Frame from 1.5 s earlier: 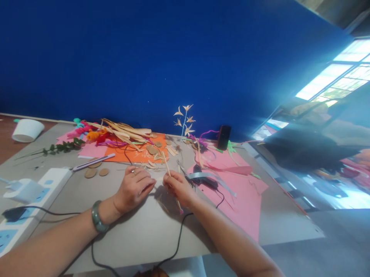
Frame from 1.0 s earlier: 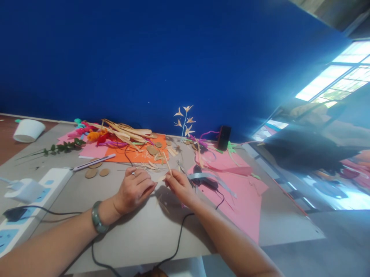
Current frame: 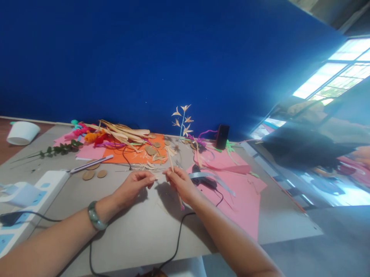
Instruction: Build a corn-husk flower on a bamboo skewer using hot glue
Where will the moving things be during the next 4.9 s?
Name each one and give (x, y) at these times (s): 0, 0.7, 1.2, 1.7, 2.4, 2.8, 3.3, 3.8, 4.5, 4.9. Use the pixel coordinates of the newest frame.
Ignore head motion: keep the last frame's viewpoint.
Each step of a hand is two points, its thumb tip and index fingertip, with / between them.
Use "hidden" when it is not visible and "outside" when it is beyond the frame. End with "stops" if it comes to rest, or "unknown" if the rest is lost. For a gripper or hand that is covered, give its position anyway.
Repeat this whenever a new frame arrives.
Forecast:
bamboo skewer: (175, 176) (174, 177) (173, 177) (166, 183) (164, 187) (164, 187) (171, 182) (172, 181) (166, 186) (163, 188)
small corn-husk petal: (159, 176) (159, 179) (158, 183) (158, 177) (158, 177) (159, 177) (159, 179) (159, 184) (158, 179) (159, 181)
left hand: (155, 178)/(151, 186) (153, 173)/(154, 184) (158, 182)/(155, 188) (157, 181)/(154, 184) (158, 181)/(154, 184) (158, 184)/(155, 186) (157, 182)/(155, 187) (159, 185)/(154, 188) (157, 181)/(150, 187) (159, 183)/(154, 189)
right hand: (167, 172)/(165, 174) (164, 174)/(166, 180) (163, 173)/(165, 179) (157, 182)/(159, 182) (156, 182)/(157, 188) (158, 179)/(161, 190) (158, 182)/(158, 178) (161, 178)/(166, 182) (159, 184)/(159, 185) (155, 181)/(160, 190)

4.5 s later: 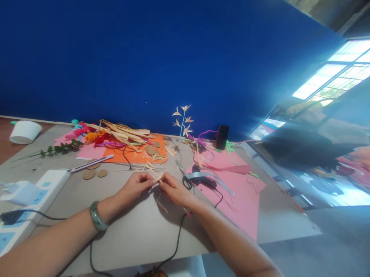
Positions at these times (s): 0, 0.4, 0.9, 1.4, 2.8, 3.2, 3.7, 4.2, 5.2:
bamboo skewer: (166, 185) (163, 188) (164, 189) (166, 189) (168, 192) (180, 183) (165, 189) (167, 190) (166, 192)
right hand: (160, 183)/(159, 185) (156, 181)/(160, 190) (158, 178)/(161, 192) (160, 180)/(164, 188) (160, 177)/(164, 193) (172, 166)/(172, 176) (157, 179)/(160, 193) (160, 176)/(168, 191) (157, 179)/(165, 195)

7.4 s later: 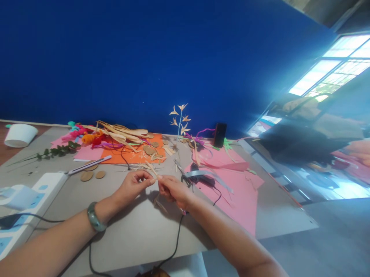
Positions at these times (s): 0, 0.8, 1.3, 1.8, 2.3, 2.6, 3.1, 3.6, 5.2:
bamboo skewer: (165, 186) (163, 188) (168, 183) (163, 190) (167, 182) (165, 181) (159, 192) (167, 180) (170, 175)
small corn-husk petal: (158, 178) (158, 178) (157, 178) (159, 178) (156, 176) (146, 170) hidden hidden hidden
left hand: (155, 180)/(152, 184) (156, 182)/(154, 184) (154, 179)/(150, 183) (156, 182)/(153, 185) (152, 178)/(149, 181) (146, 172)/(144, 174) (141, 169)/(140, 170) (152, 179)/(154, 182) (153, 176)/(151, 180)
right hand: (157, 175)/(163, 189) (153, 180)/(161, 193) (162, 170)/(170, 185) (152, 181)/(160, 192) (161, 171)/(169, 185) (158, 193)/(160, 191) (158, 199)/(157, 199) (159, 184)/(161, 187) (165, 171)/(164, 174)

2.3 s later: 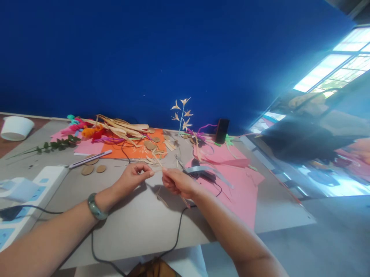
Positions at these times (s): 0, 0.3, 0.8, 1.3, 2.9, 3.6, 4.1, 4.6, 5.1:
bamboo skewer: (169, 177) (166, 176) (160, 186) (168, 175) (171, 170) (165, 183) (171, 176) (164, 184) (169, 180)
small corn-husk petal: (157, 171) (147, 165) hidden hidden hidden hidden hidden hidden hidden
left hand: (154, 172)/(150, 175) (147, 166)/(145, 169) (142, 164)/(141, 165) (153, 174)/(155, 177) (154, 171)/(152, 175) (157, 176)/(155, 180) (156, 173)/(153, 177) stops
right hand: (163, 166)/(171, 180) (160, 187)/(162, 186) (159, 193)/(158, 193) (160, 179)/(162, 181) (167, 166)/(165, 169) (156, 173)/(161, 180) (165, 164)/(170, 174) (156, 172)/(158, 178) (164, 165)/(166, 175)

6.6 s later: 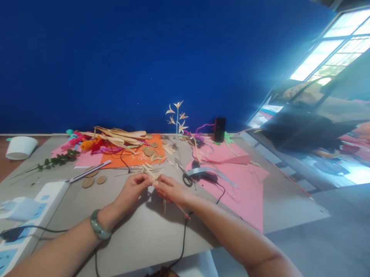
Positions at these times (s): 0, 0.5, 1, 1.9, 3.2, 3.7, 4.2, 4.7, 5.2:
bamboo skewer: (164, 191) (166, 189) (165, 188) (165, 185) (168, 178) (170, 175) (172, 173) (163, 187) (168, 184)
small corn-husk petal: (156, 177) (157, 180) (156, 176) (146, 170) hidden hidden hidden hidden hidden
left hand: (153, 179)/(151, 185) (155, 181)/(153, 186) (153, 179)/(151, 184) (146, 173)/(144, 176) (155, 183)/(153, 186) (153, 181)/(150, 185) (155, 182)/(152, 186) (157, 184)/(155, 188) (154, 182)/(153, 185)
right hand: (153, 181)/(160, 188) (156, 175)/(162, 189) (154, 178)/(160, 187) (163, 198)/(164, 194) (159, 182)/(167, 184) (160, 176)/(164, 182) (161, 172)/(167, 176) (154, 181)/(161, 191) (162, 170)/(168, 184)

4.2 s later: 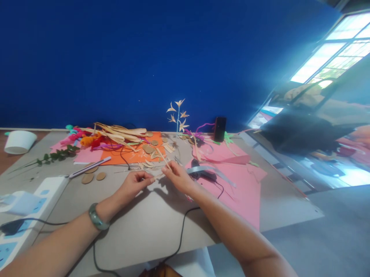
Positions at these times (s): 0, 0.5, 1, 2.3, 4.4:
bamboo skewer: (172, 171) (163, 184) (168, 181) (178, 176) (192, 143)
small corn-husk petal: (158, 177) (156, 178) (158, 177) (156, 172) (146, 165)
left hand: (155, 180)/(152, 183) (157, 181)/(155, 185) (155, 179)/(153, 182) (152, 176)/(150, 180) (142, 166)/(142, 169)
right hand: (161, 170)/(167, 174) (154, 178)/(160, 189) (162, 168)/(168, 181) (167, 162)/(172, 174) (187, 147)/(188, 149)

